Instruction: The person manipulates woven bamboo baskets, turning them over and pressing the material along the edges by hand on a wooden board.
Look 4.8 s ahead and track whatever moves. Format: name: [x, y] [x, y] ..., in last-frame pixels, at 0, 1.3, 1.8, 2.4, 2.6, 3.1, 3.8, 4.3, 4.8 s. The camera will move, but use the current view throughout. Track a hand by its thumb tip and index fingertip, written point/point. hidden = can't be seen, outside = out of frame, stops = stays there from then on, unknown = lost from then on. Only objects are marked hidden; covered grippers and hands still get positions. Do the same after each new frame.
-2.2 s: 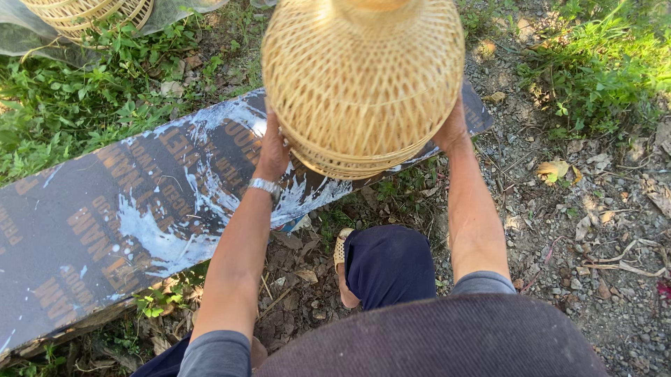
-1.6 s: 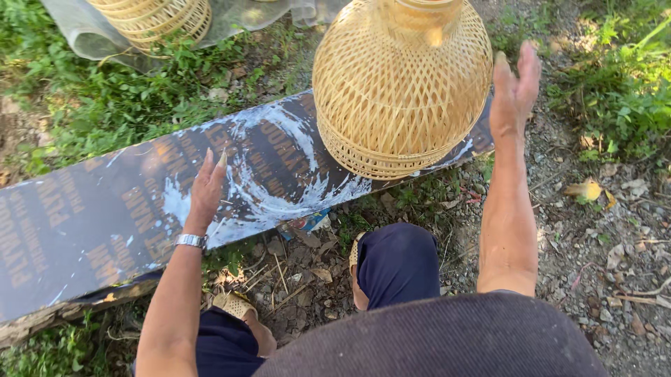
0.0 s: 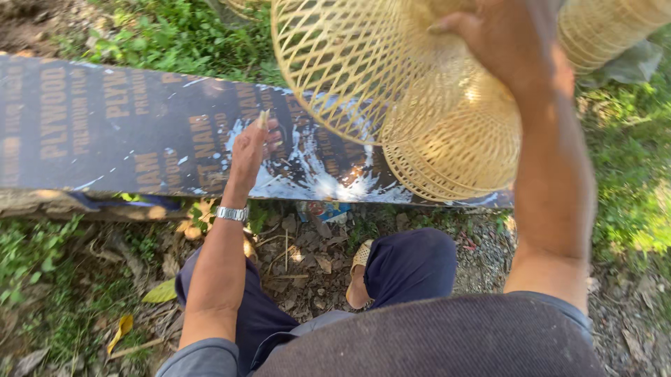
single open-weave bamboo basket: hidden [349, 77] [345, 79] [346, 79] [345, 79] [342, 81] [337, 84] [332, 82] [331, 80]
left hand: [260, 123]/[269, 115] [270, 111]/[274, 91] [266, 111]/[273, 97] [271, 113]/[276, 99] [268, 112]/[275, 98] [266, 102]/[271, 87] [261, 110]/[264, 89] [254, 106]/[261, 86] [259, 109]/[259, 91]

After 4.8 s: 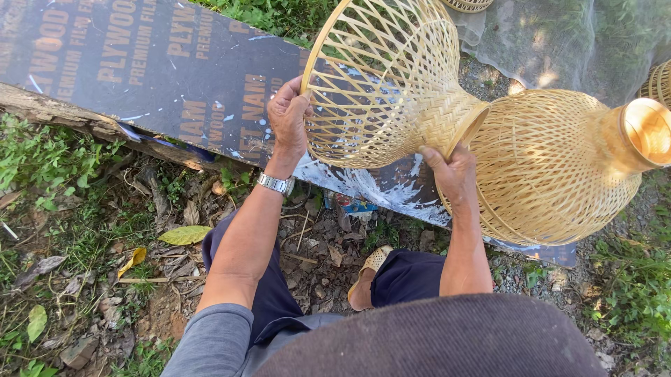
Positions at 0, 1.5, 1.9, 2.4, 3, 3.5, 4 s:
single open-weave bamboo basket: [389, 86] [393, 81] [392, 82] [383, 81] [382, 80] [375, 105] [362, 106]
left hand: [307, 96]/[311, 78] [306, 98]/[310, 83] [301, 100]/[303, 91] [285, 84]/[296, 77] [289, 89]/[292, 82] [336, 108]/[323, 71] [364, 118]/[370, 83]
right hand: [424, 149]/[426, 140] [422, 156]/[425, 145] [428, 154]/[431, 145] [411, 161]/[412, 150] [416, 138]/[416, 141] [416, 104]/[417, 109] [386, 169]/[389, 151]

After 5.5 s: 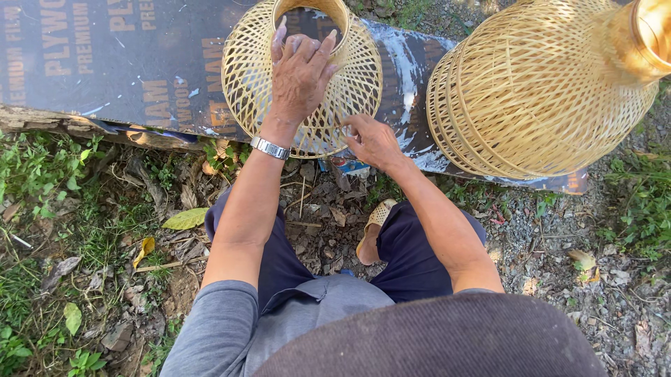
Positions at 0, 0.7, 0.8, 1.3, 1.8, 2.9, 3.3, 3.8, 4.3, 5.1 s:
left hand: [333, 64]/[331, 33] [327, 62]/[325, 37] [326, 62]/[325, 38] [326, 61]/[325, 42] [325, 62]/[324, 42] [323, 63]/[324, 44] [323, 64]/[324, 45] [325, 63]/[325, 46] [316, 65]/[320, 48] [314, 65]/[315, 52]
right hand: [346, 140]/[345, 123] [326, 150]/[322, 126] [326, 151]/[321, 127] [324, 151]/[320, 128] [317, 152]/[314, 128] [314, 152]/[304, 126] [311, 152]/[303, 126] [307, 152]/[302, 123] [330, 144]/[325, 127] [300, 157]/[294, 126]

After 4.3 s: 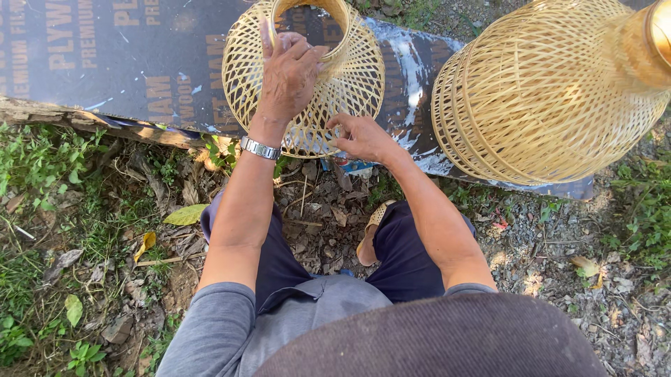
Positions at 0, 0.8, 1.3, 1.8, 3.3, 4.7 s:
single open-weave bamboo basket: [304, 73] [301, 75] [301, 72] [299, 72] [290, 73] [285, 75]
left hand: [321, 64]/[325, 48] [319, 65]/[320, 52] [319, 66]/[319, 55] [314, 67]/[316, 51] [307, 69]/[307, 52] [302, 64]/[303, 55]
right hand: [333, 144]/[329, 126] [304, 156]/[297, 125] [304, 153]/[298, 128] [351, 128]/[346, 116] [336, 143]/[332, 125] [302, 157]/[291, 131]

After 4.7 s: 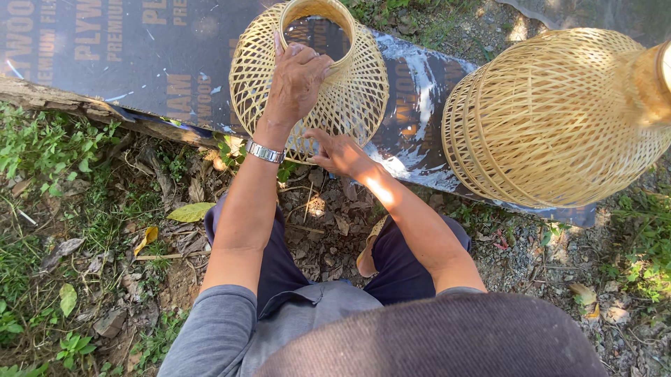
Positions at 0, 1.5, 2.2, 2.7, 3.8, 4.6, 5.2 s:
right hand: [315, 160]/[307, 134] [343, 149]/[342, 131] [344, 148]/[343, 131] [358, 144]/[358, 132] [333, 153]/[329, 131] [333, 161]/[328, 137] [332, 154]/[330, 132]

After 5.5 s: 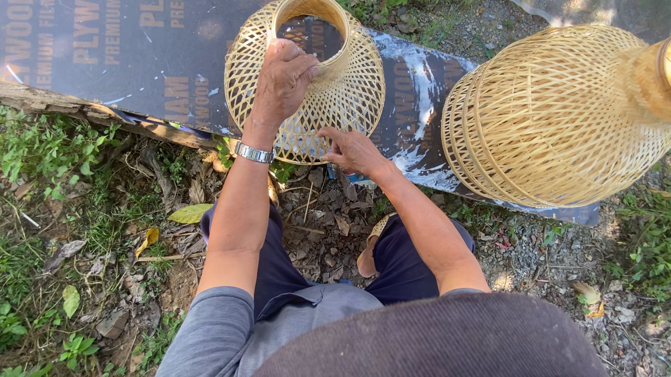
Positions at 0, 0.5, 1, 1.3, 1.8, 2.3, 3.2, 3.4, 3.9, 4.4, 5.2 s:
single open-weave bamboo basket: [305, 80] [306, 81] [303, 79] [302, 80] [302, 81] [301, 80] [296, 81] [298, 79] [298, 79] [292, 80] [291, 81]
left hand: [319, 71]/[317, 64] [309, 55]/[309, 38] [315, 73]/[316, 51] [319, 67]/[319, 61] [316, 67]/[317, 62] [322, 71]/[316, 65] [311, 70]/[315, 58] [311, 71]/[316, 52] [312, 68]/[312, 59] [302, 69]/[304, 55] [309, 67]/[306, 63]
right hand: [326, 158]/[321, 135] [334, 149]/[335, 130] [353, 138]/[353, 124] [338, 149]/[334, 129] [334, 151]/[332, 131] [334, 151]/[332, 133] [348, 140]/[348, 125] [343, 144]/[343, 126] [341, 144]/[339, 125] [344, 140]/[345, 124] [330, 148]/[329, 129]

